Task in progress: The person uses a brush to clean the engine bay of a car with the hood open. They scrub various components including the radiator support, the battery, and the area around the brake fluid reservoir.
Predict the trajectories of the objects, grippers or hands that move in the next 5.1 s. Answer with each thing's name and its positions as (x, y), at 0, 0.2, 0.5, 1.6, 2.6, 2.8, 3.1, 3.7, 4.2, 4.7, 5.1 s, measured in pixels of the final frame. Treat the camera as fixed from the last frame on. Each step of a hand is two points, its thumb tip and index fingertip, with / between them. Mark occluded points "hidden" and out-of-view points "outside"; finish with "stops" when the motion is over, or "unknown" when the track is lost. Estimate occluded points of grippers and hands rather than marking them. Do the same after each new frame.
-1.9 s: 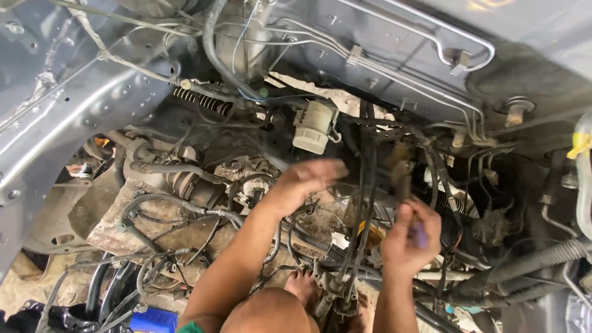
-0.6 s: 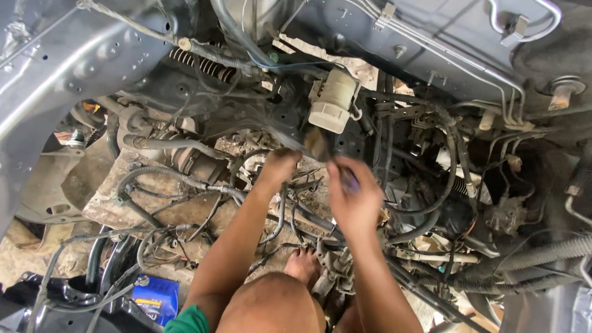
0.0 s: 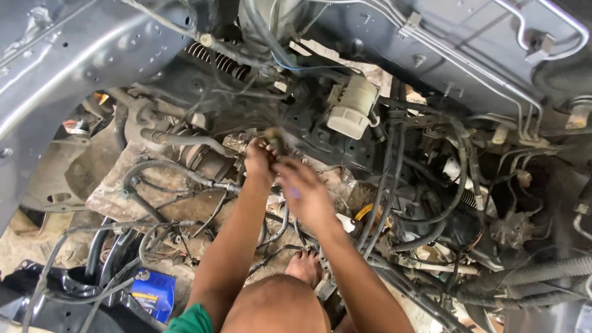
paintbrush with purple-tipped wooden handle: (281, 165) (303, 177) (284, 163) (291, 135) (296, 141) (279, 140) (283, 163) (263, 141) (254, 148) (252, 148) (264, 139)
left hand: (260, 140)/(264, 148) (269, 135)/(274, 136) (269, 133)/(279, 129) (253, 119)/(259, 125) (240, 115)/(258, 117) (244, 115)/(258, 116) (255, 120)/(264, 115) (237, 123)/(247, 123) (225, 124)/(245, 121) (210, 128)/(242, 130) (209, 127)/(241, 130)
right hand: (287, 179)/(278, 169) (302, 189)/(297, 174) (290, 181)/(281, 170) (303, 131)/(299, 128) (294, 140)/(296, 141) (279, 148)/(280, 147) (286, 182)/(279, 171) (267, 163)/(259, 144) (268, 174)/(257, 158) (251, 168)/(250, 155) (262, 155)/(262, 148)

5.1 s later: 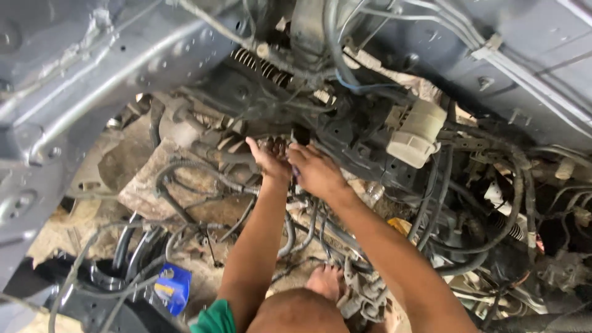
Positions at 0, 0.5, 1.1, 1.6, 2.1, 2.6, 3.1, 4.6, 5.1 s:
paintbrush with purple-tipped wooden handle: (298, 148) (258, 141) (288, 148) (339, 199) (386, 219) (497, 305) outside (540, 331) outside
left hand: (244, 133)/(273, 136) (249, 140)/(270, 139) (269, 140)/(271, 139) (341, 167)/(335, 166) (377, 189)/(377, 181) (536, 305)/(458, 229) outside/(451, 297) (496, 225)/(456, 204) (499, 238)/(464, 220)
right hand: (295, 165)/(295, 158) (266, 149)/(254, 147) (283, 172)/(285, 161) (341, 206)/(342, 200) (382, 230)/(380, 225) (486, 311)/(499, 307) outside outside/(513, 326) outside

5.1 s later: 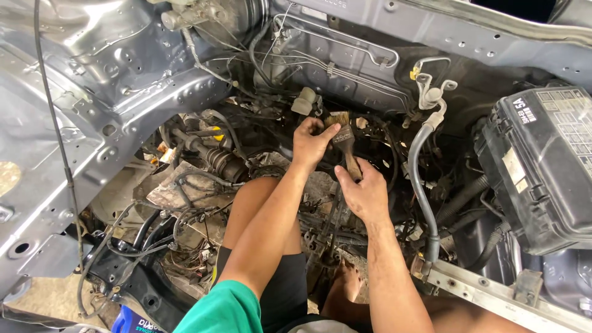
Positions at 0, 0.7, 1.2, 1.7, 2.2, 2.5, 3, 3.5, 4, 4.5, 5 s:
paintbrush with purple-tipped wooden handle: (346, 148) (345, 144) (395, 92) (361, 11) outside outside outside outside outside outside outside
left hand: (337, 125)/(326, 127) (335, 122)/(328, 118) (374, 81)/(377, 66) (324, 21)/outside (273, 35)/(268, 19) (270, 42)/(271, 35) (268, 49)/(266, 41) (260, 40)/(257, 32) (273, 44)/(271, 35) (277, 44)/(277, 36) (285, 47)/(285, 39)
right hand: (335, 167)/(347, 161) (341, 171)/(348, 156) (392, 109)/(410, 87) (351, 22)/(350, 8) (301, 15)/(287, 1) outside unknown

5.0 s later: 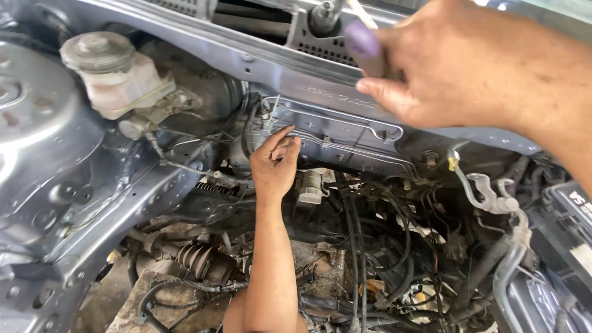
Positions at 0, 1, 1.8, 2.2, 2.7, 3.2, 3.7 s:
paintbrush with purple-tipped wooden handle: (368, 51) (473, 110) outside outside outside outside outside
left hand: (298, 141)/(292, 129) (310, 143)/(303, 132) (352, 147)/(331, 172) (482, 182)/(470, 194) outside outside outside
right hand: (361, 91)/(385, 78) (455, 122)/(467, 115) outside outside outside outside outside

